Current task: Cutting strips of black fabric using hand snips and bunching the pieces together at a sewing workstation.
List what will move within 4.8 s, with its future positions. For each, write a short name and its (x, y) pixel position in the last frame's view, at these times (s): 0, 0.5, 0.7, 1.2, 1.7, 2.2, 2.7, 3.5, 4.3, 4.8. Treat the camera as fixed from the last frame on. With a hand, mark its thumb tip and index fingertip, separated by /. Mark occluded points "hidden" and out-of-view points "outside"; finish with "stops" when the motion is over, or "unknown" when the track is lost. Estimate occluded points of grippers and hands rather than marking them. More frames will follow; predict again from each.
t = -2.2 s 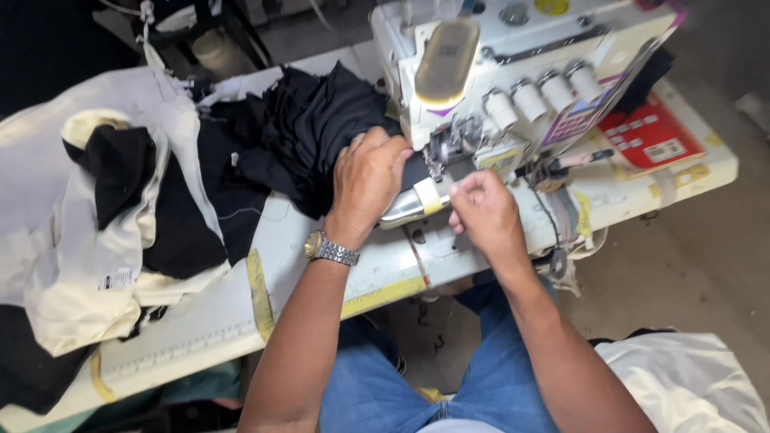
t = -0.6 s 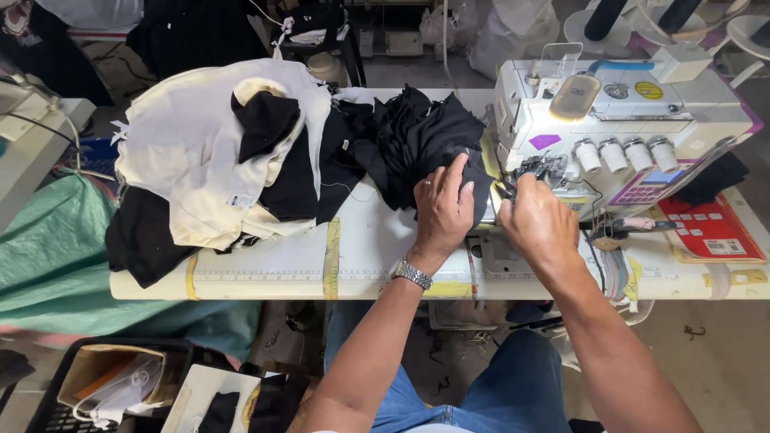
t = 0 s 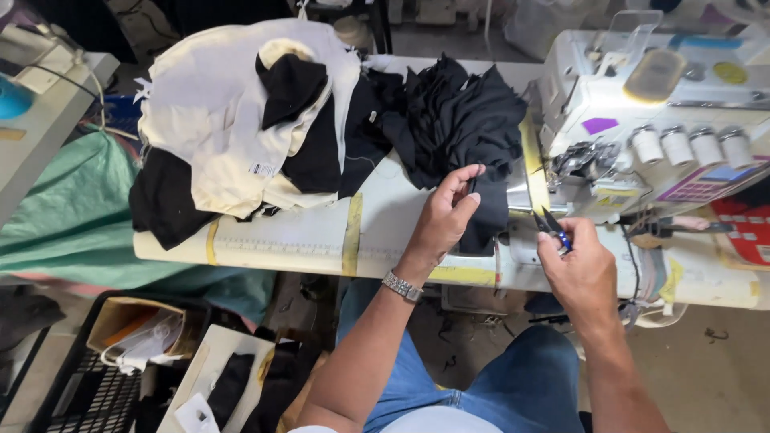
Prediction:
black thread snips: (552, 229) (541, 209) (538, 208) (550, 307) (466, 299) (448, 297) (472, 267) (476, 262) (481, 270) (491, 278)
heap of chained black fabric strips: (463, 126) (474, 130) (484, 125) (470, 128) (454, 149) (458, 162) (462, 159) (458, 153) (442, 155) (443, 153)
bunch of black fabric strips: hidden hidden hidden (424, 300) (423, 316) (426, 298) (444, 293) (445, 296) (444, 292) (451, 299)
left hand: (478, 195)/(481, 164) (494, 204)/(496, 194) (496, 207)/(500, 196) (421, 267)/(432, 261) (433, 305)/(427, 267) (435, 303)/(433, 258) (419, 310)/(428, 312) (436, 301)/(451, 279) (440, 297)/(450, 272) (448, 306)/(461, 280)
right hand: (546, 239)/(560, 232) (535, 214)/(553, 211) (537, 212)/(545, 214) (542, 311)/(544, 296) (465, 304)/(467, 291) (447, 303)/(447, 291) (470, 275)/(482, 267) (474, 268)/(482, 260) (473, 273)/(482, 266) (482, 283)/(490, 273)

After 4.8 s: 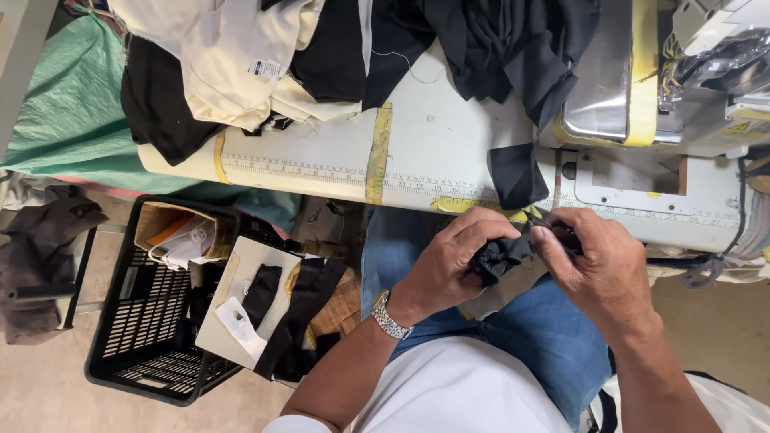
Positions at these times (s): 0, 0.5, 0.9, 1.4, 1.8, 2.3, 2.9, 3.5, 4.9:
black thread snips: (552, 227) (580, 202) (537, 217) (534, 232) (539, 209) (554, 216) (520, 232) (525, 221) (528, 204)
heap of chained black fabric strips: (517, 51) (510, 41) (519, 46) (516, 47) (512, 53) (517, 54) (496, 56) (496, 57) (489, 51)
bunch of black fabric strips: (499, 256) (494, 225) (486, 241) (486, 245) (476, 245) (474, 229) (485, 237) (469, 246) (456, 268)
left hand: (494, 263)/(516, 235) (500, 226)/(506, 197) (494, 253)/(494, 215) (502, 253)/(505, 193) (482, 262)/(492, 220) (485, 229)/(486, 202) (502, 243)/(507, 209) (483, 256)/(477, 191) (472, 275)/(479, 252)
right hand: (539, 233)/(551, 222) (568, 210)/(582, 200) (525, 225)/(543, 211) (518, 239)/(530, 223) (526, 216)/(547, 210) (546, 221)/(551, 219) (516, 242)/(519, 234) (513, 223)/(528, 212) (519, 205)/(530, 194)

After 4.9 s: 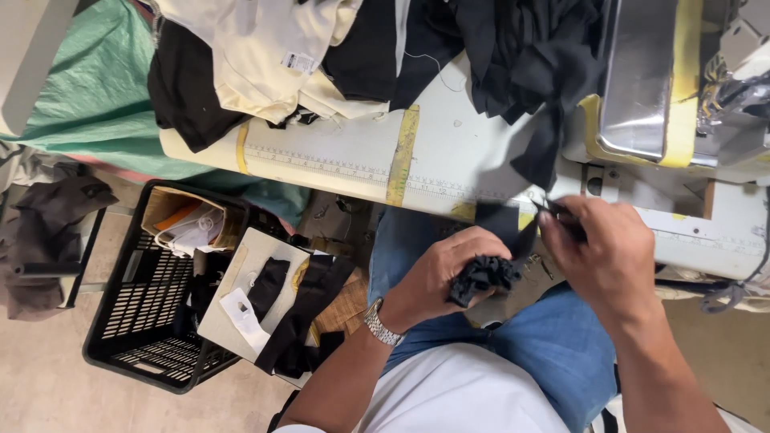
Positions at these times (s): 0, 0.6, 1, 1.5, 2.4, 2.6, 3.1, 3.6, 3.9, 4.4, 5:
black thread snips: (558, 215) (539, 217) (546, 249) (544, 233) (540, 243) (569, 223) (538, 239) (581, 214) (593, 213) (543, 244) (553, 274)
heap of chained black fabric strips: (529, 58) (533, 72) (535, 67) (537, 73) (533, 82) (534, 90) (531, 101) (531, 73) (531, 73) (548, 18) (541, 95)
bunch of black fabric strips: (485, 275) (483, 268) (496, 258) (483, 265) (495, 264) (486, 267) (475, 266) (411, 241) (334, 17) (349, 50) (349, 50)
bunch of black fabric strips: hidden hidden hidden hidden hidden hidden hidden hidden hidden (471, 222) (426, 241)
left hand: (502, 284)/(509, 261) (498, 275)/(502, 245) (515, 267)/(520, 238) (488, 283)/(494, 243) (506, 279)/(518, 240) (491, 287)/(497, 253) (481, 289)/(485, 253) (415, 237)/(400, 219) outside (452, 222)/(465, 220) (424, 258)/(427, 250)
right hand: (548, 216)/(561, 206) (529, 229)/(549, 217) (539, 253)/(542, 249) (529, 237)/(548, 230) (540, 251)/(549, 245) (559, 228)/(579, 225) (528, 246)/(548, 240) (573, 221)/(578, 221) (567, 216)/(588, 199) (524, 252)/(533, 250) (552, 288)/(551, 266)

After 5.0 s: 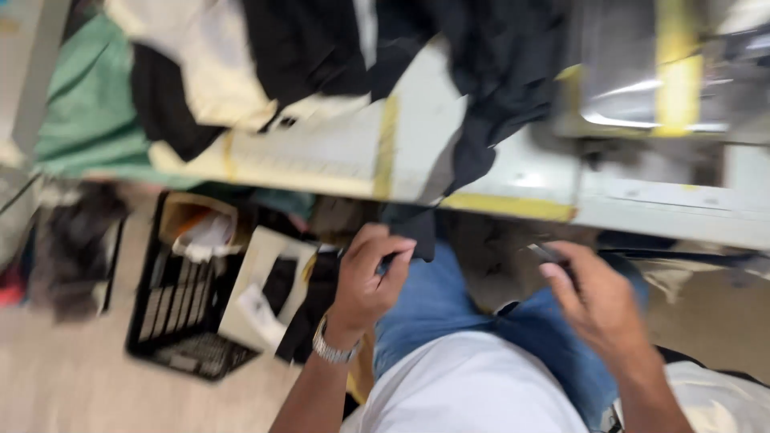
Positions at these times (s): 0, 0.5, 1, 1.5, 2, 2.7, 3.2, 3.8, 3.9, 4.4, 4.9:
black thread snips: (550, 256) (487, 241) (517, 226) (499, 244) (504, 254) (482, 262) (507, 223) (513, 202) (515, 216) (514, 191) (537, 206)
heap of chained black fabric strips: (505, 72) (486, 84) (489, 74) (484, 66) (473, 72) (488, 68) (485, 51) (479, 41) (485, 44) (484, 43) (482, 50)
bunch of black fabric strips: (407, 235) (421, 258) (428, 257) (435, 277) (428, 296) (459, 259) (456, 253) (466, 253) (466, 240) (470, 238) (467, 231)
left hand: (406, 252)/(409, 244) (426, 271)/(405, 229) (429, 262)/(432, 247) (442, 294)/(437, 274) (434, 316)/(403, 310) (461, 258)/(477, 237) (448, 261)/(458, 229) (447, 263)/(466, 244) (454, 256)/(469, 203) (456, 261)/(466, 236) (466, 238)/(475, 206)
right hand: (549, 271)/(549, 248) (475, 246)/(482, 227) (506, 234)/(519, 220) (482, 252)/(500, 236) (490, 264)/(505, 251) (485, 271)/(491, 265) (492, 227)/(512, 217) (502, 211)/(522, 197) (500, 221)/(522, 207) (502, 201)/(525, 188) (530, 206)/(535, 210)

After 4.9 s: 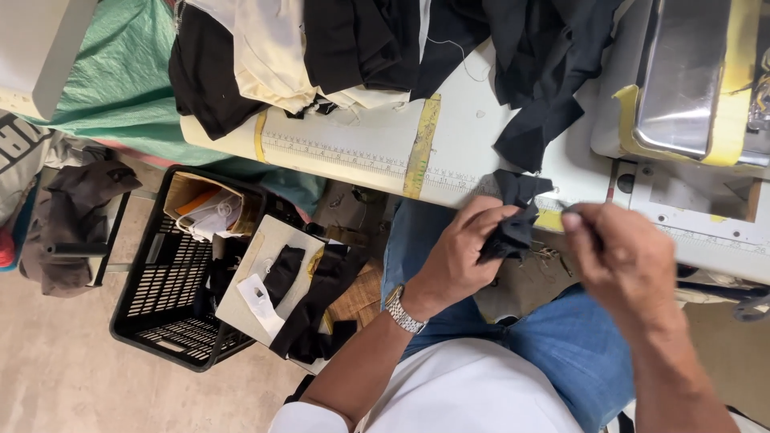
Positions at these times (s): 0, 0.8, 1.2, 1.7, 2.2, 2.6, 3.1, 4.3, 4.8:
black thread snips: (577, 219) (585, 214) (549, 230) (571, 227) (550, 240) (550, 228) (552, 231) (599, 216) (591, 237)
bunch of black fabric strips: (507, 237) (499, 244) (500, 255) (489, 264) (502, 252) (512, 251) (512, 253) hidden (359, 37)
left hand: (503, 244)/(518, 212) (492, 253)/(512, 216) (505, 262)/(515, 236) (490, 282)/(501, 244) (513, 275)/(505, 190) (515, 277)/(520, 224) (521, 281)/(521, 228) unknown
right hand: (571, 218)/(574, 223) (568, 216)/(582, 223) (532, 235)/(555, 223) (556, 231)/(576, 232) (537, 246)/(555, 237) (544, 227)/(559, 227) (551, 231)/(555, 231) (587, 221)/(595, 224) (580, 241)/(588, 230)

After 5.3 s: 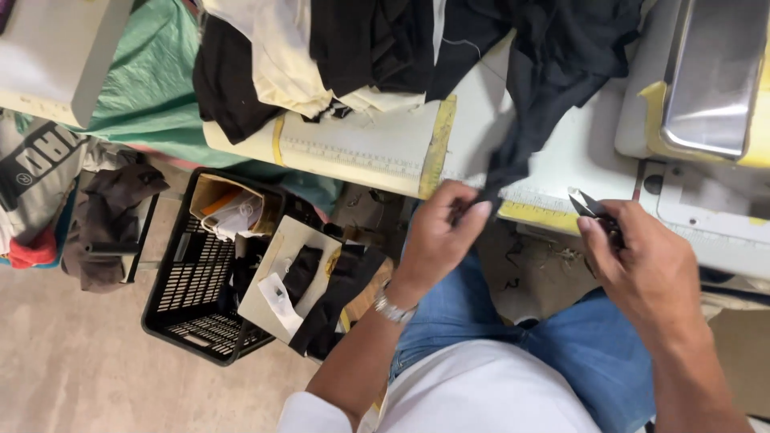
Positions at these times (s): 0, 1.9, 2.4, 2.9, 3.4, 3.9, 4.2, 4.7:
black thread snips: (597, 216) hidden hidden (552, 227) (498, 248) (523, 225) (505, 247) (540, 228)
heap of chained black fabric strips: (569, 60) hidden hidden (493, 154) (528, 104) (498, 108) (518, 108) (523, 107)
bunch of black fabric strips: (472, 207) hidden hidden (421, 255) (453, 271) (453, 275) (474, 257) (470, 287)

